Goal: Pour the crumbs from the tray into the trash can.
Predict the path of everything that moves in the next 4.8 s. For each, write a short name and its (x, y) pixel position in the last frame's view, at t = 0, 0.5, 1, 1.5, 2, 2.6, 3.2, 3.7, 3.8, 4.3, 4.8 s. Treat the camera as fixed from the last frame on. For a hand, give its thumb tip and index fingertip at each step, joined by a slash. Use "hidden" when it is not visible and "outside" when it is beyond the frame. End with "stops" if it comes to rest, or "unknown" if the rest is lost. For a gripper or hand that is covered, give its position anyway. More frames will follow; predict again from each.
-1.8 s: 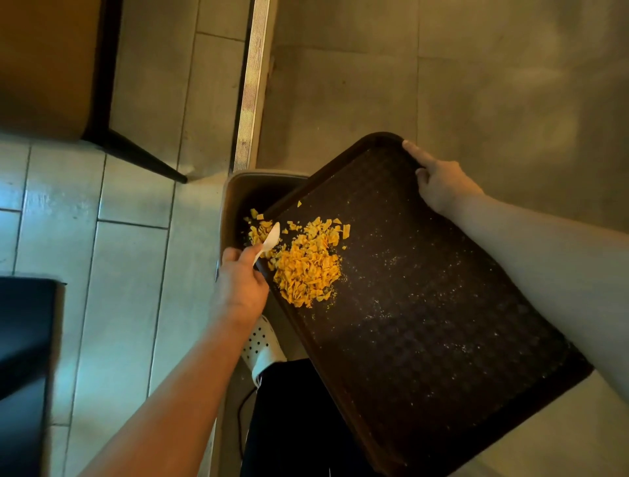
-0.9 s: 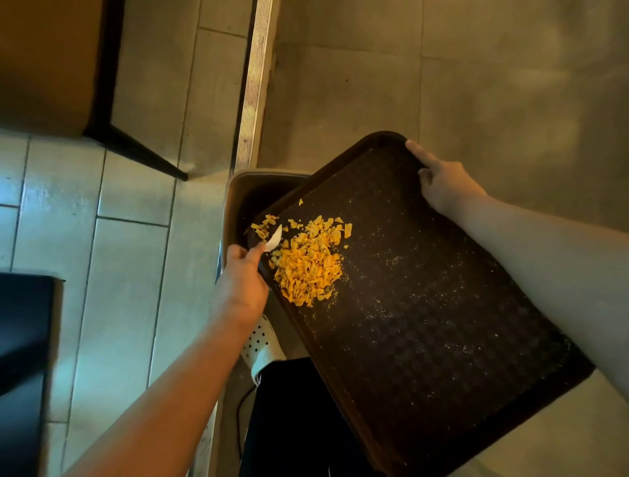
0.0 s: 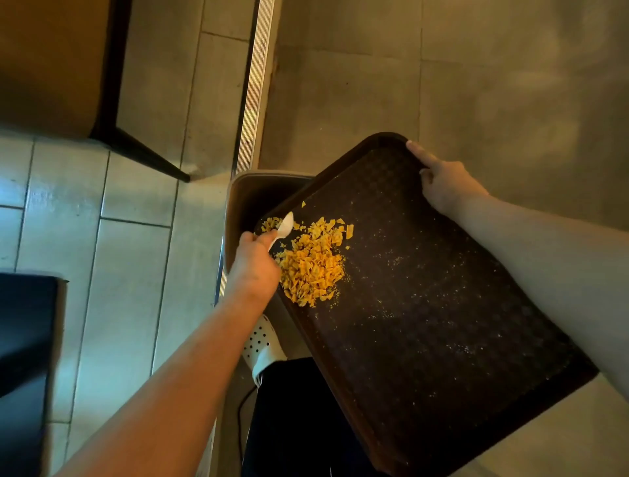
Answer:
white plastic spoon: (283, 230) (290, 274) (287, 242) (288, 239) (274, 234) (279, 232) (271, 240) (292, 227) (274, 234) (316, 227) (341, 231)
pile of yellow crumbs: (313, 263) (319, 260) (316, 258) (317, 258) (317, 260) (318, 260) (318, 262) (320, 261) (317, 261) (325, 260) (330, 258)
left hand: (265, 254)/(269, 222) (259, 297)/(275, 274) (264, 267)/(275, 241) (262, 264)/(273, 237) (257, 259)/(262, 229) (265, 259)/(265, 228) (257, 262)/(258, 236) (275, 250)/(278, 225) (260, 256)/(261, 231) (296, 246)/(301, 220) (318, 254)/(323, 224)
right hand: (425, 167)/(410, 138) (436, 167)/(422, 138) (435, 171)/(421, 141) (436, 171)/(422, 142) (436, 171)/(424, 142) (438, 172)/(424, 143) (438, 171)/(425, 142) (438, 170)/(425, 141) (438, 169)/(424, 142) (430, 167)/(417, 138) (431, 167)/(418, 138)

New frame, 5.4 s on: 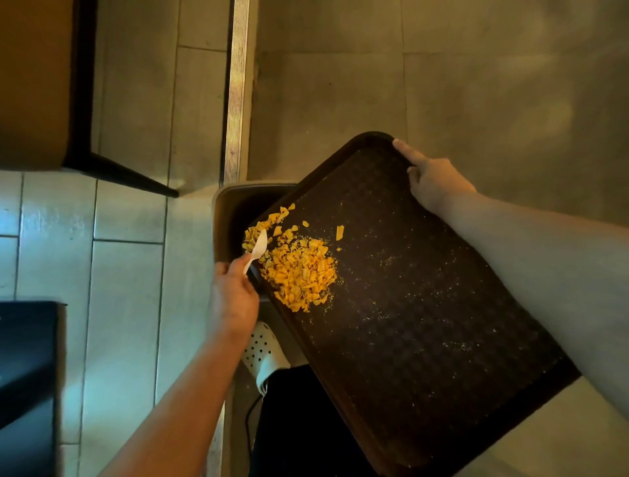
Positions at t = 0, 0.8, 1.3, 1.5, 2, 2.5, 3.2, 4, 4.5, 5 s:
white plastic spoon: (258, 249) (289, 218) (273, 240) (280, 239) (319, 252) (288, 236) (274, 230) (271, 230) (288, 218) (268, 252)
pile of yellow crumbs: (300, 269) (312, 272) (306, 269) (310, 270) (313, 271) (303, 269) (302, 270) (302, 272) (309, 270) (308, 266)
left hand: (243, 273)/(245, 245) (278, 241)/(277, 214) (259, 266)/(260, 237) (271, 270)/(266, 236) (293, 278)/(303, 246) (270, 265)/(276, 234) (259, 255)/(260, 225) (257, 256)/(257, 227) (272, 248)/(273, 216) (252, 283)/(256, 253)
right hand: (414, 165)/(398, 136) (418, 165)/(401, 137) (421, 165)/(404, 136) (420, 163)/(402, 135) (416, 161)/(400, 133) (411, 160)/(394, 131) (410, 160)/(392, 132) (411, 164)/(394, 131) (418, 164)/(402, 133) (425, 162)/(411, 132)

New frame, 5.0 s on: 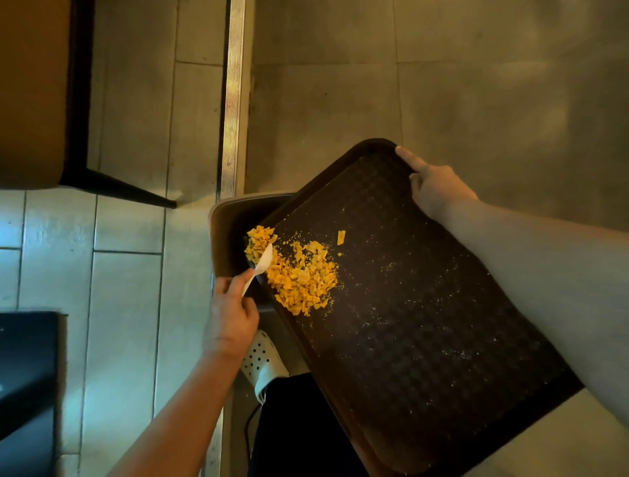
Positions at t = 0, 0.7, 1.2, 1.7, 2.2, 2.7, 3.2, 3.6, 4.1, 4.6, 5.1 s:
dark brown serving tray: (401, 304) (403, 303) (390, 303) (387, 305) (395, 305) (403, 305) (400, 303) (399, 302) (402, 301) stops
white plastic spoon: (262, 263) (263, 248) (267, 263) (269, 252) (263, 258) (267, 264) (258, 259) (269, 264) (271, 271) (269, 269) (292, 291)
left hand: (247, 294)/(250, 264) (249, 275)/(248, 244) (249, 289)/(255, 260) (252, 278)/(255, 251) (249, 288)/(251, 259) (252, 292)/(253, 264) (250, 283)/(248, 257) (260, 292)/(260, 266) (257, 294)/(257, 265) (253, 291)/(255, 265) (266, 324)/(281, 294)

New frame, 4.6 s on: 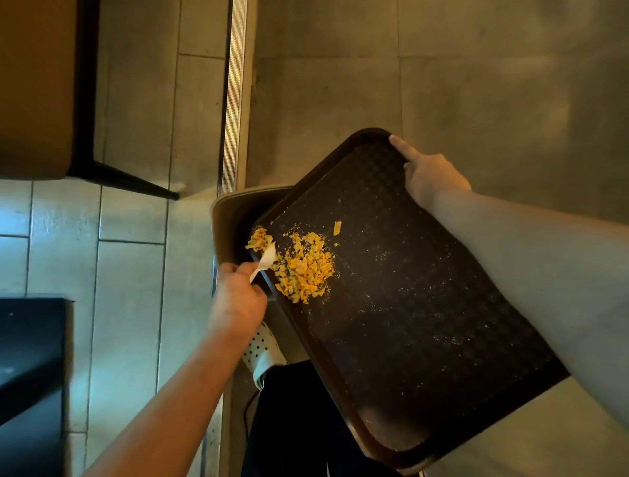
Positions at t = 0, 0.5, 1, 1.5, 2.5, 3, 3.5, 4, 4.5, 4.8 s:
white plastic spoon: (265, 261) (288, 282) (274, 262) (256, 246) (285, 221) (266, 260) (275, 248) (264, 245) (255, 249) (283, 218)
pile of yellow crumbs: (304, 266) (306, 264) (302, 254) (298, 252) (311, 262) (307, 259) (307, 257) (304, 255) (306, 256) (308, 259)
left hand: (250, 281)/(252, 256) (261, 312)/(276, 284) (253, 290)/(262, 262) (243, 274)/(243, 245) (273, 242)/(276, 221) (251, 281)/(254, 260) (262, 271)/(264, 247) (255, 269)/(253, 249) (248, 268)/(246, 259) (272, 243)/(273, 220)
right hand: (411, 162)/(394, 133) (420, 169)/(404, 135) (418, 168)/(401, 133) (415, 167)/(399, 135) (419, 174)/(400, 137) (418, 172)/(402, 137) (417, 168)/(399, 136) (410, 164)/(396, 133) (416, 168)/(399, 135) (409, 167)/(394, 136)

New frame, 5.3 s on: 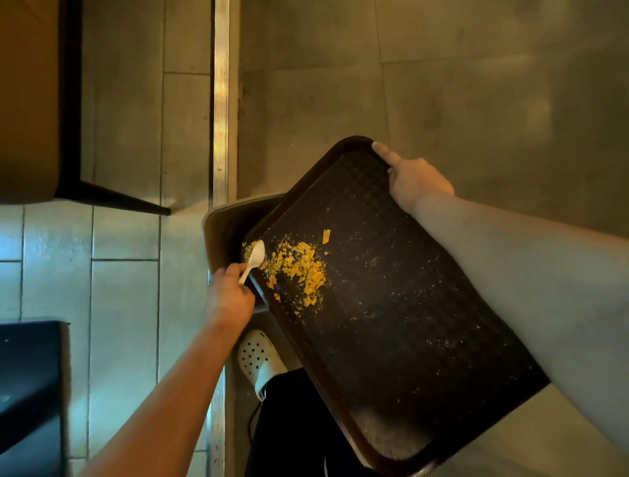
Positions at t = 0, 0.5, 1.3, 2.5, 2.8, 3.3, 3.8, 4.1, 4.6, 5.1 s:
dark brown serving tray: (380, 300) (383, 298) (382, 294) (390, 286) (394, 290) (404, 296) (390, 277) (397, 271) (406, 266) (407, 249)
white plastic spoon: (255, 259) (259, 262) (278, 294) (272, 304) (282, 300) (293, 304) (289, 318) (290, 302) (303, 293) (333, 300)
pile of yellow crumbs: (297, 266) (301, 265) (295, 266) (289, 280) (296, 278) (301, 286) (291, 297) (301, 296) (298, 284) (272, 276)
left hand: (241, 284)/(244, 260) (250, 289)/(245, 268) (296, 323)/(293, 325) (294, 324)/(292, 331) (303, 322)/(301, 331) (313, 331)/(312, 342) (283, 333)/(291, 345) (265, 326)/(273, 299) (282, 313)/(286, 291) (308, 326)/(316, 298)
right hand: (396, 167)/(378, 137) (402, 172)/(383, 137) (386, 172)/(379, 142) (306, 381)/(299, 395) (327, 351)/(320, 364) (339, 354)/(339, 356) (347, 349)/(351, 347) (354, 345)/(361, 343) (359, 340)/(365, 340) (355, 323)/(356, 322)

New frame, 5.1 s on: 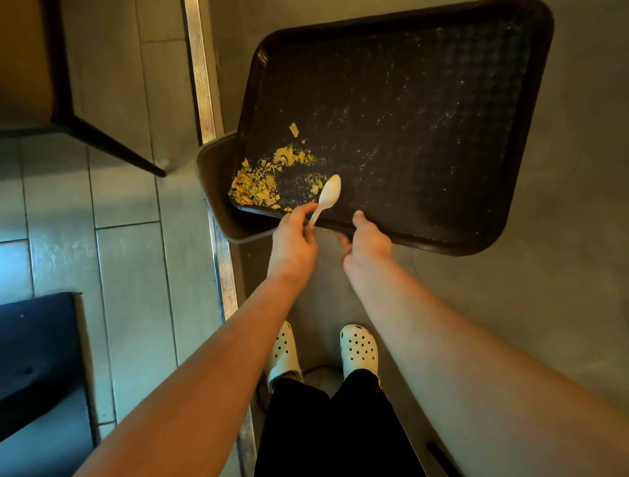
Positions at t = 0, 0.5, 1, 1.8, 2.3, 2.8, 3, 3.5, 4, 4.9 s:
dark brown serving tray: (388, 128) (396, 135) (393, 130) (397, 130) (397, 132) (396, 132) (396, 134) stops
white plastic spoon: (327, 196) (287, 192) (273, 169) (271, 190) (257, 188) (265, 207) (278, 183) (279, 191) (279, 182) (290, 211)
pile of yellow crumbs: (265, 179) (268, 178) (263, 173) (260, 182) (273, 197) (260, 194) (255, 190) (256, 193) (256, 191) (262, 200)
left hand: (307, 224)/(311, 199) (278, 221)/(277, 194) (272, 199)/(265, 176) (268, 217)/(263, 197) (256, 213)/(252, 196) (258, 231)/(257, 214) (272, 215)/(270, 192) (281, 217)/(272, 198) (281, 209)/(273, 190) (288, 240)/(284, 219)
right hand: (350, 212)/(352, 219) (358, 212)/(365, 222) (357, 212)/(361, 221) (361, 212)/(367, 223) (364, 217)/(369, 226) (362, 216)/(367, 222) (362, 219)/(368, 226) (362, 221)/(366, 231) (363, 223)/(369, 231) (363, 222)/(371, 231)

